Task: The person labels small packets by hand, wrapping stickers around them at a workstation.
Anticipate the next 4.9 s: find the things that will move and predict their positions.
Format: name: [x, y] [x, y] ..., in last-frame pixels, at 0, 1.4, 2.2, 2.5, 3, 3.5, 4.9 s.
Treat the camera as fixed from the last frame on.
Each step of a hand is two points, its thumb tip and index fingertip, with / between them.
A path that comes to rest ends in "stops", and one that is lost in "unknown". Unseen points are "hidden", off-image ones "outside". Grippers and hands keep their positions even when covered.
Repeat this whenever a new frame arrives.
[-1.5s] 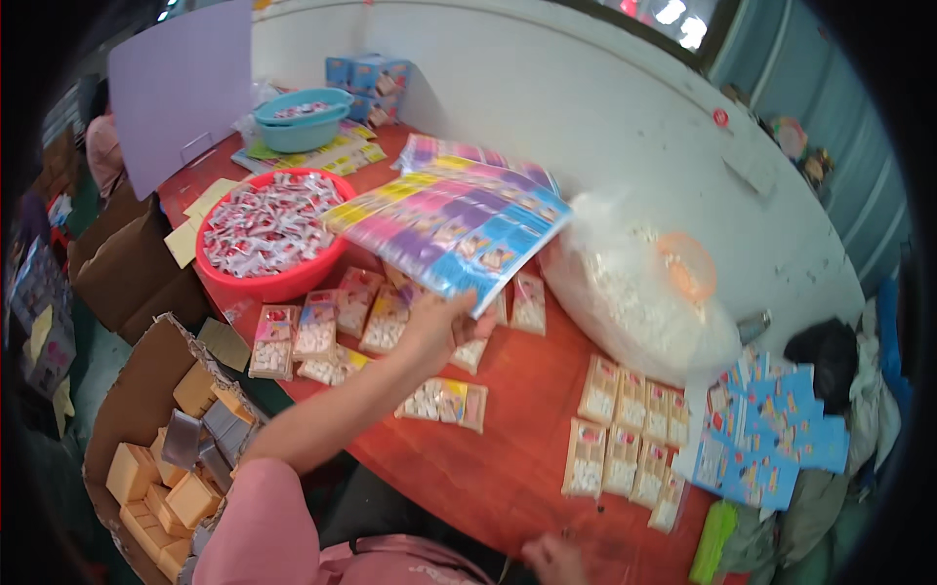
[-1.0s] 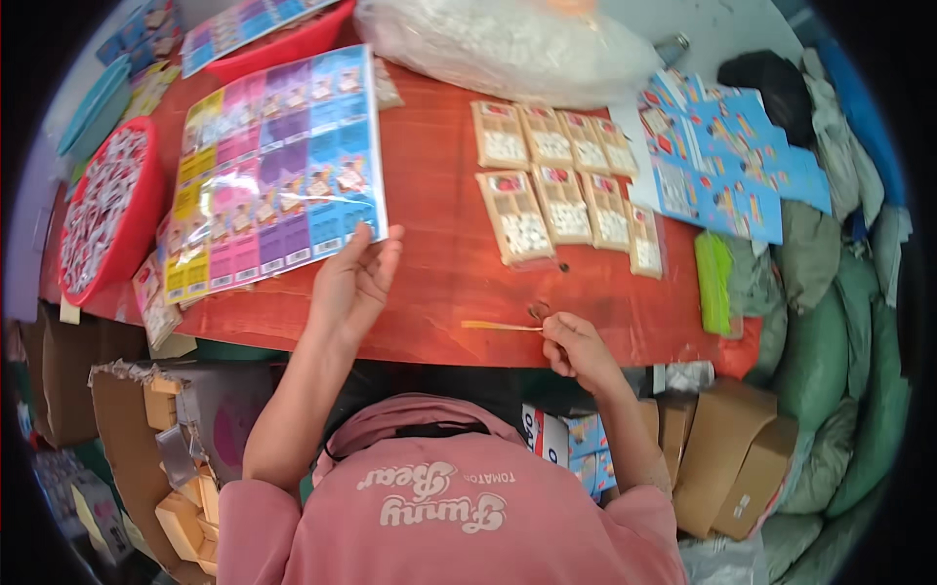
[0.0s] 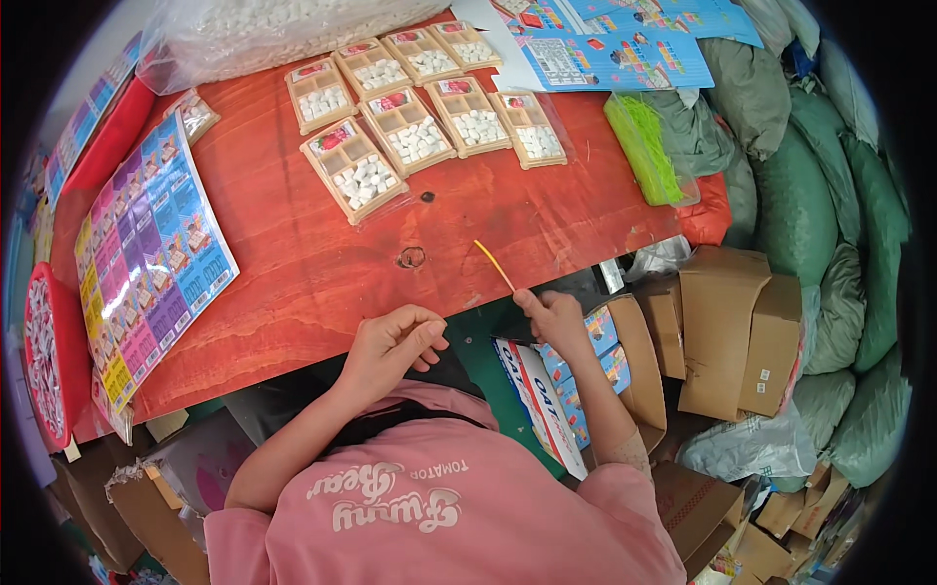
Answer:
multicolored sticker sheet: [146, 256] [146, 256] [123, 274] [98, 233] [203, 273] [226, 279] [165, 457]
left hand: [432, 323]/[439, 328] [341, 324]/[333, 310] [124, 369]/[103, 368] [64, 358]/[59, 347] [95, 339]/[77, 315] [157, 371]/[119, 335] unknown
right hand: [514, 293]/[531, 321] [592, 235]/[583, 235] [172, 161]/[170, 146] [233, 67]/[234, 46] [401, 113]/[404, 66] [395, 147]/[380, 94] [107, 508]/[110, 355]

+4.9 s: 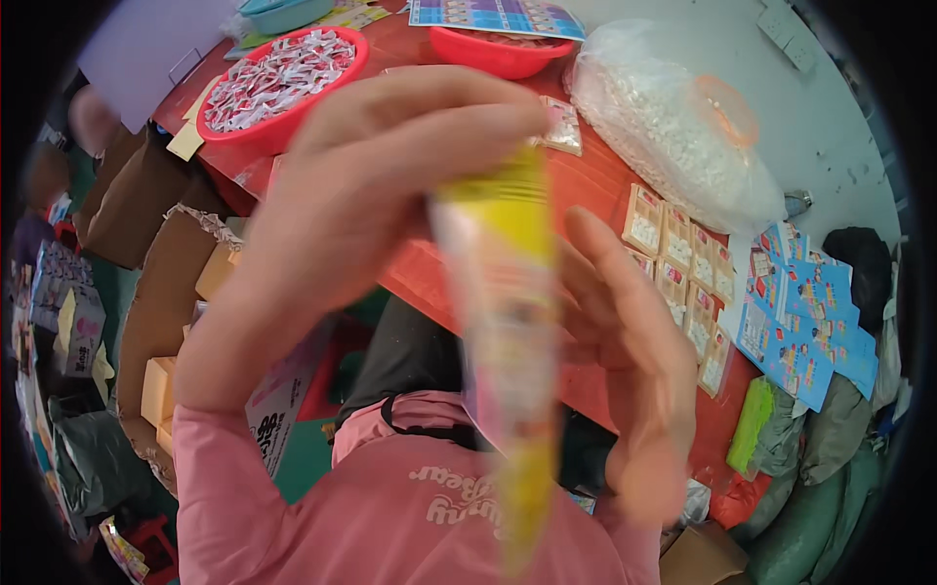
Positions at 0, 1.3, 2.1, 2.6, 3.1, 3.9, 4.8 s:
multicolored sticker sheet: [505, 336] [603, 398] [621, 405] [636, 409] stops
tan candy packet: [640, 290] [640, 290] [640, 290] [638, 290] [607, 280] [498, 323] [497, 329]
blue sticker strip: hidden [537, 378] [651, 483] [600, 411] [608, 407] [566, 340] [547, 312]
left hand: [497, 130]/[536, 129] [548, 312]/[542, 327] [564, 318]/[551, 318] [633, 343]/[650, 307] [607, 322]/[618, 280] [492, 392]/[497, 315] [481, 374]/[475, 336]
right hand: [616, 348]/[557, 237] [559, 326]/[560, 306] [692, 488]/[691, 490] [649, 404]/[656, 403] [657, 405]/[663, 404] [614, 322]/[625, 306] [601, 304]/[608, 298]

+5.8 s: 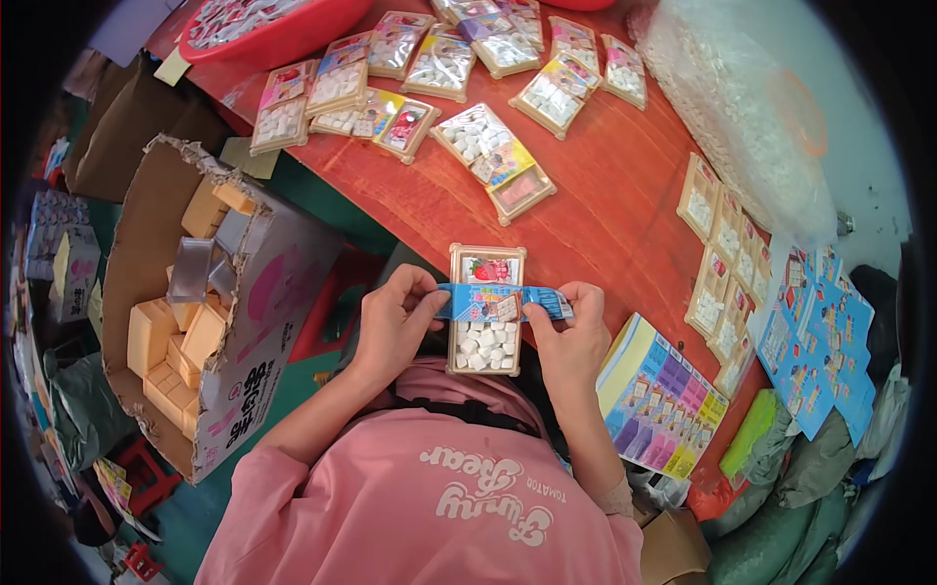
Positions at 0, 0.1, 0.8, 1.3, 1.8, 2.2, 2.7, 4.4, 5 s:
tan candy packet: [486, 310] [484, 311] [485, 317] [415, 295] [408, 292] [414, 289] [472, 278] [511, 87] [511, 87]
blue sticker strip: [498, 303] [494, 303] [490, 307] [435, 277] [407, 278] [417, 273] [477, 260] [518, 70] [518, 70]
blue sticker strip: [663, 381] [663, 381] [663, 381] [663, 381] [663, 381] [663, 381] [663, 381] [663, 381] [726, 501]
left hand: [443, 293]/[434, 289] [444, 295]/[441, 294] [453, 307]/[466, 292] [405, 286]/[420, 290] [406, 286]/[430, 290] [411, 281]/[439, 292] [443, 245]/[470, 254] [617, 329]/[618, 317] [630, 303]/[641, 299]
right hand: [533, 307]/[564, 294] [529, 308]/[560, 294] [544, 282]/[549, 273] [473, 274]/[475, 277] [438, 284]/[441, 290] [441, 285]/[451, 293] [488, 260]/[498, 263] [627, 355]/[637, 337] [728, 471]/[724, 477]

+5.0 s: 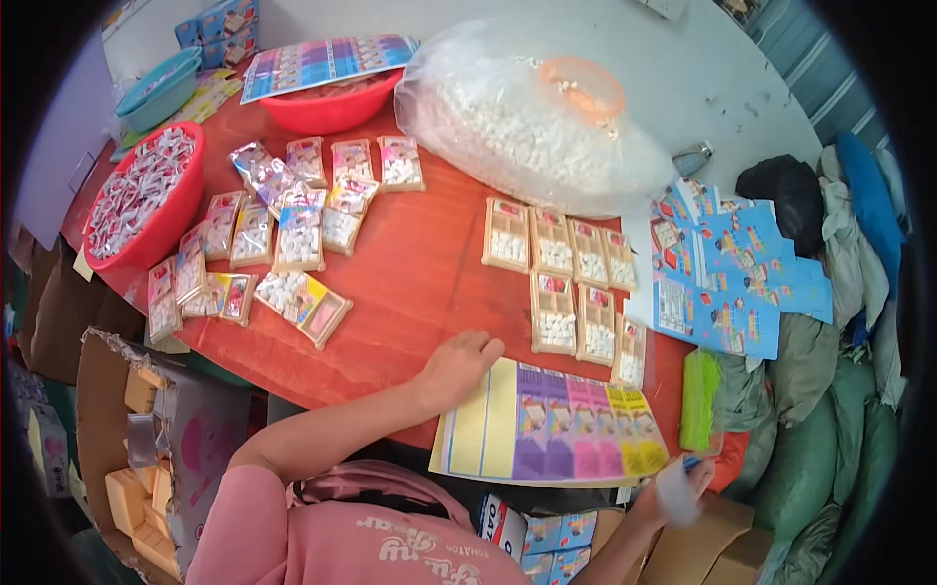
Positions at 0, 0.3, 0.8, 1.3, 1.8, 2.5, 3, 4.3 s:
tan candy packet: [507, 235] [518, 233] [462, 276] [370, 405] [366, 410] [349, 421] [350, 423] [302, 421]
blue sticker strip: [679, 487] [563, 425] [576, 395] [394, 411] [342, 402] [337, 422] [340, 426] [296, 407]
left hand: [479, 362]/[486, 354] [518, 269]/[525, 244] [478, 320]/[472, 271] [390, 472]/[373, 407] [335, 400]/[326, 388] [322, 422]/[314, 419] [340, 430]/[329, 418] [301, 413]/[322, 409]
right hand: [677, 455]/[677, 462] [614, 424]/[624, 424] [635, 412]/[640, 403] [484, 367]/[490, 343] [426, 380]/[449, 365] [395, 413]/[417, 396] [393, 415]/[415, 395] [317, 411]/[325, 413]

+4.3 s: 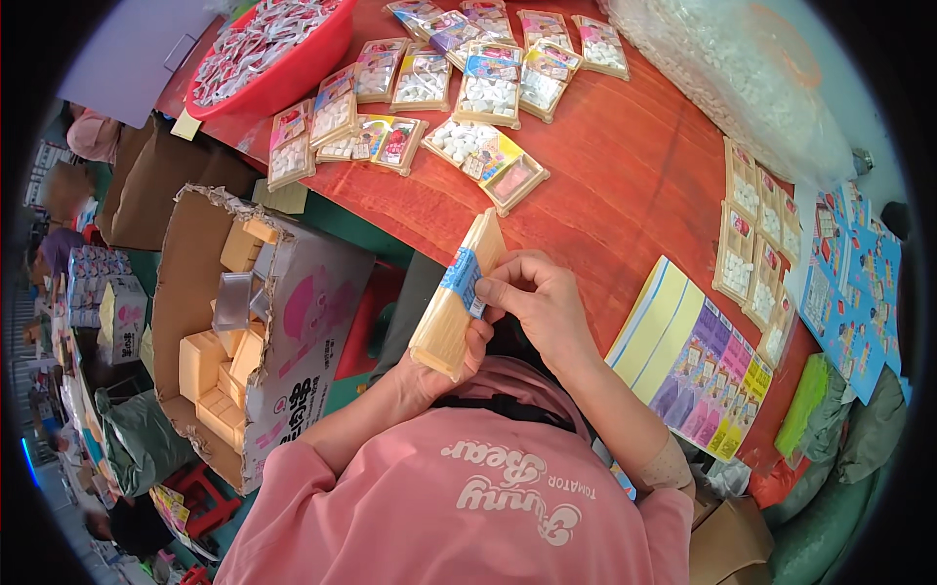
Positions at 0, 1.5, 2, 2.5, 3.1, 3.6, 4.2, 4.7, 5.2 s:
multicolored sticker sheet: [691, 363] [691, 363] [699, 364] [686, 382] [707, 375] stops
tan candy packet: [458, 295] [525, 39] [513, 15] stops
tan candy packet: [735, 252] [735, 252] [735, 252] [735, 252] [735, 252] [731, 251] [596, 243] [547, 283] [546, 286]
blue sticker strip: [463, 278] [521, 32] [499, 10] stops
purple sticker strip: [687, 360] [687, 360] [687, 360] [687, 360] [775, 468] [734, 385] [760, 368] [638, 308] [552, 271]
left hand: [448, 286]/[479, 286] [474, 20]/[472, 25] [687, 289]/[689, 270] [680, 300]/[676, 297] [695, 299]/[696, 293] [732, 299]/[747, 252] [611, 305]/[624, 244] [554, 357]/[541, 238] [505, 271]/[494, 243]
right hand: [481, 287]/[488, 291] [600, 332]/[611, 328] [603, 403]/[626, 377] [689, 330]/[697, 309] [782, 473]/[781, 476] [753, 412]/[760, 418] [785, 388]/[796, 381] [707, 293]/[730, 264] [604, 269]/[631, 258]

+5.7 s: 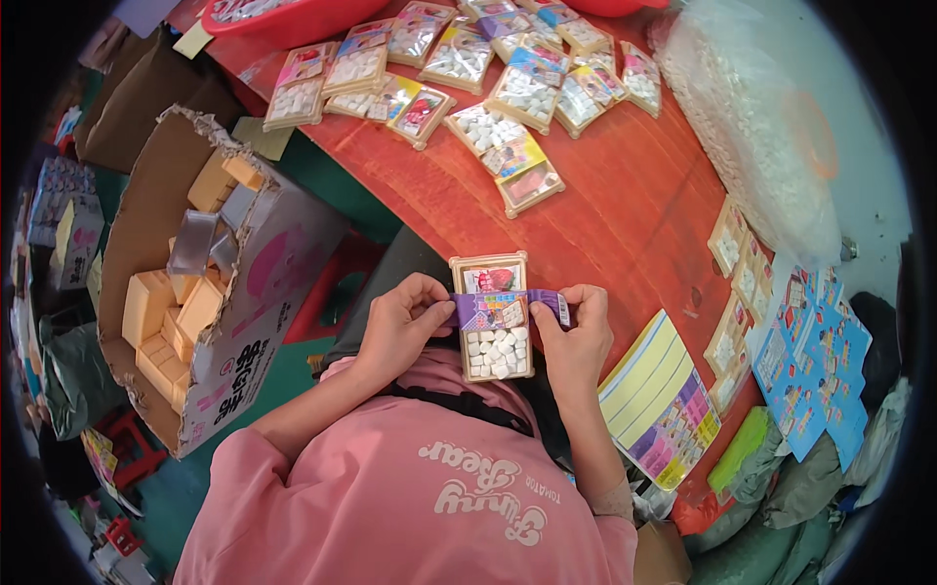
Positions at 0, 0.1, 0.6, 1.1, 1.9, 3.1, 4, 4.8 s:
tan candy packet: [493, 317] [492, 319] [491, 320] [432, 306] [454, 323] [610, 48] [655, 79] [655, 79]
purple sticker strip: [501, 309] [496, 311] [498, 316] [450, 294] [468, 306] [613, 37] [651, 65] [651, 65]
left hand: [450, 306]/[443, 301] [448, 310]/[446, 307] [460, 308]/[471, 307] [424, 300]/[446, 301] [431, 287]/[456, 304] [607, 29]/[600, 30] [663, 357]/[670, 343] [667, 361]/[667, 355]
right hand: [540, 305]/[567, 299] [536, 307]/[563, 301] [543, 297]/[560, 297] [468, 290]/[472, 296] [459, 293]/[477, 284] [587, 349]/[594, 346] [613, 427]/[635, 411] [677, 419]/[684, 417]

